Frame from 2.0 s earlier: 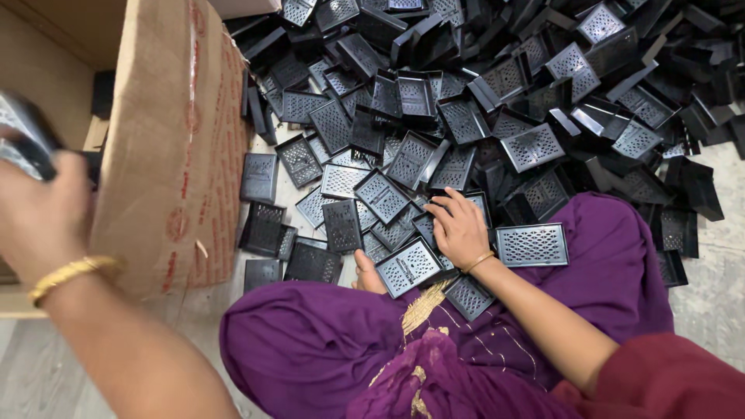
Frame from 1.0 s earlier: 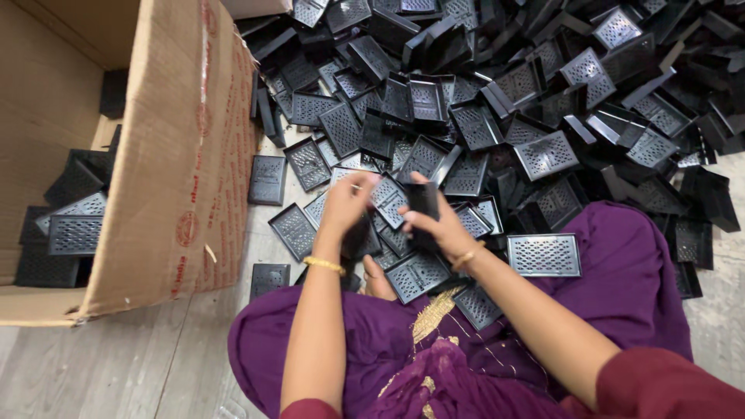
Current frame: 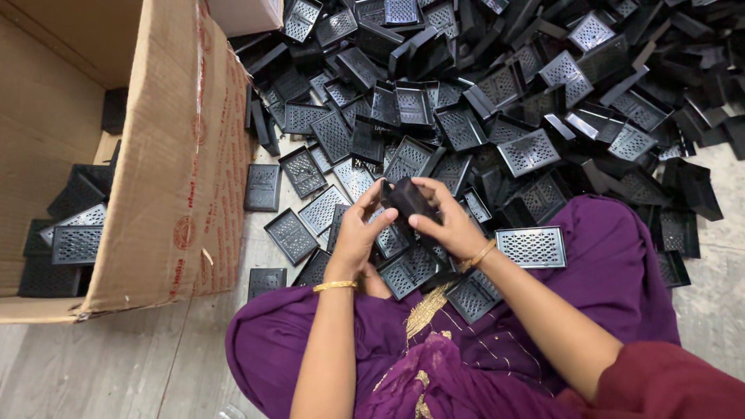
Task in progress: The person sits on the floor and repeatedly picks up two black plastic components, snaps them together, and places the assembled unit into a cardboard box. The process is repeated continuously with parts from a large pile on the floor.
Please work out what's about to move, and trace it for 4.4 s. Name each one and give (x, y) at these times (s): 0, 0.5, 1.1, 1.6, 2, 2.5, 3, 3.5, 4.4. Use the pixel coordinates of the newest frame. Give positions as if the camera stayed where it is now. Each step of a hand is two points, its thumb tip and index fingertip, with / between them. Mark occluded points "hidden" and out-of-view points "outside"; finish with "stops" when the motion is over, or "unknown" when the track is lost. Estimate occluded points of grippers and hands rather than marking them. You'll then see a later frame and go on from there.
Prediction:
black perforated plastic tray: (396, 203) (397, 213) (403, 217) (387, 199) (412, 200) outside (69, 232) stops
black plastic case half: (416, 203) (406, 213) (412, 217) (389, 196) (412, 200) outside (69, 232) stops
black plastic case half: hidden hidden hidden hidden hidden hidden hidden (466, 220) (448, 221)
left hand: (397, 211)/(385, 179) (386, 209)/(384, 187) (393, 209)/(388, 191) (364, 192)/(380, 189) (388, 205)/(391, 186) (16, 168)/outside (309, 174)/(310, 165) (338, 209)/(320, 183) (274, 210)/(287, 183)
right hand: (415, 221)/(417, 181) (413, 220)/(400, 188) (415, 225)/(399, 194) (406, 221)/(401, 190) (431, 214)/(426, 197) (431, 234)/(427, 213) (433, 232)/(429, 212) (441, 233)/(426, 210) (442, 247)/(449, 207)

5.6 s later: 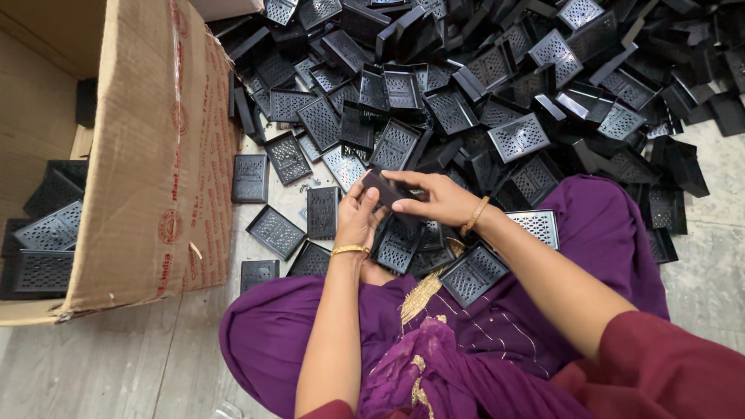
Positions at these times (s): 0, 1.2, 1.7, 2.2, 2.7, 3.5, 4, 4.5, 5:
black perforated plastic tray: (384, 193) (190, 122) hidden hidden hidden hidden hidden hidden hidden
black plastic case half: (392, 193) (181, 126) hidden hidden hidden hidden hidden hidden hidden
black plastic tray: hidden hidden hidden hidden (368, 122) (405, 227) (388, 208) (352, 185) (364, 176)
black perforated tray with lettering: hidden hidden hidden hidden hidden (431, 184) (530, 144) (667, 240) outside
left hand: (374, 189)/(374, 172) (176, 170)/(152, 142) (164, 104)/(169, 88) (344, 111)/(328, 94) (355, 137)/(350, 120) (398, 212)/(405, 197) (359, 193)/(362, 179) (323, 174)/(322, 165) (339, 165)/(337, 155)
right hand: (398, 208)/(385, 174) (399, 242)/(390, 204) (377, 259)/(366, 228) (382, 271)/(369, 238) (380, 265)/(368, 233) (447, 178)/(439, 165) (572, 140)/(547, 141) unknown

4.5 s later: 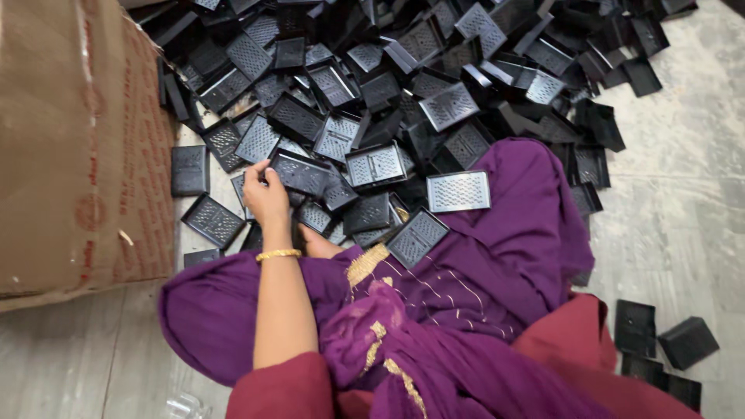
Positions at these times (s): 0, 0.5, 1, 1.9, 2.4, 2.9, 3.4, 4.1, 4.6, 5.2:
black plastic tray: (300, 175) (311, 164) (314, 182) (314, 182) (314, 182) hidden hidden hidden hidden hidden
black perforated tray with lettering: (579, 191) (744, 294) (483, 173) (420, 153) stops
black plastic case half: (367, 214) (367, 214) (376, 216) (373, 210) (354, 189) (328, 172) (350, 176) (362, 178) (359, 185) (351, 182)
black plastic case half: hidden (575, 267) (575, 267) (579, 270) (580, 272) (609, 132) (360, 171) (368, 175) (364, 186) (352, 185)
left hand: (270, 166)/(268, 157) (284, 155)/(282, 146) (365, 229)/(365, 197) (373, 228)/(366, 186) (365, 204)/(341, 161) (330, 181)/(308, 150) (352, 198)/(346, 176) (356, 198)/(349, 172) (347, 190)/(348, 175) (332, 188)/(346, 184)

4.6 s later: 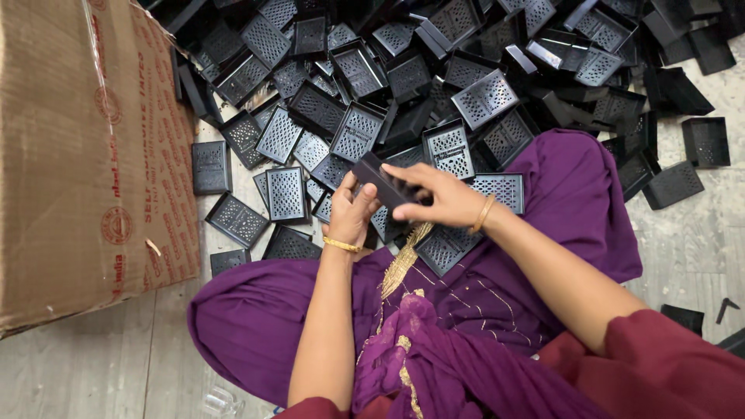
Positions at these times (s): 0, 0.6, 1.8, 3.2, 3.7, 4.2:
black perforated plastic tray: hidden hidden (336, 175) (295, 185) (297, 184) (321, 187)
black plastic case half: hidden hidden hidden (401, 121) (390, 115) (450, 99)
left hand: (370, 183)/(371, 165) (354, 180)/(369, 175) unknown
right hand: (399, 216)/(387, 167) (402, 208)/(397, 173) (455, 174)/(448, 161) (361, 168)/(358, 141) (398, 153)/(394, 142) (444, 133)/(448, 109)

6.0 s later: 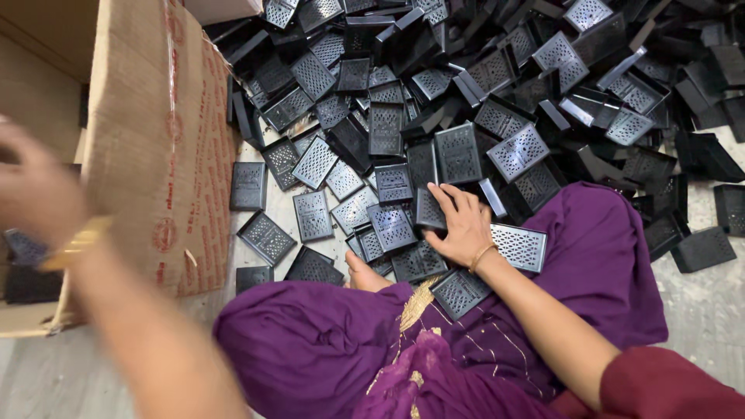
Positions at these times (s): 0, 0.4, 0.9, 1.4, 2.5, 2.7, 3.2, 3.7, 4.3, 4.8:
black perforated plastic tray: (314, 162) (315, 168) (395, 207) (395, 204) (166, 139) outside (52, 205) hidden hidden hidden
black plastic case half: (431, 209) (436, 221) (413, 179) (398, 199) (166, 139) outside (52, 205) hidden hidden hidden
black plastic case half: hidden hidden hidden hidden hidden hidden (397, 214) (397, 214) (397, 214) (460, 157)
right hand: (429, 235)/(433, 185) (428, 247)/(433, 193) (407, 214)/(413, 160) (394, 230)/(387, 185) (408, 228)/(407, 194) (377, 250)/(378, 208) (386, 250)/(392, 212) (390, 252)/(387, 217) (398, 269)/(394, 227) (470, 186)/(467, 163)

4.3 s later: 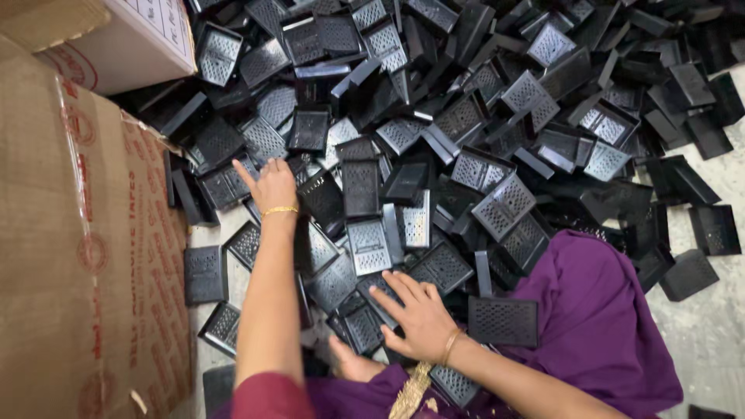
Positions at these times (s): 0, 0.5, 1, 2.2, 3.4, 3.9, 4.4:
black perforated plastic tray: hidden (332, 249) (350, 271) (351, 262) hidden hidden hidden
black plastic case half: (380, 296) (442, 229) (365, 284) (351, 274) hidden hidden hidden
left hand: (278, 171)/(278, 164) (320, 266)/(312, 228) (314, 259)/(332, 231) (320, 252)/(332, 233) (242, 81)/(232, 66) unknown
right hand: (386, 333)/(376, 287) (453, 242)/(446, 211) (368, 303)/(363, 249) (378, 288)/(371, 257) (347, 53)/(346, 15) (315, 34)/(329, 2) (329, 26)/(331, 27)

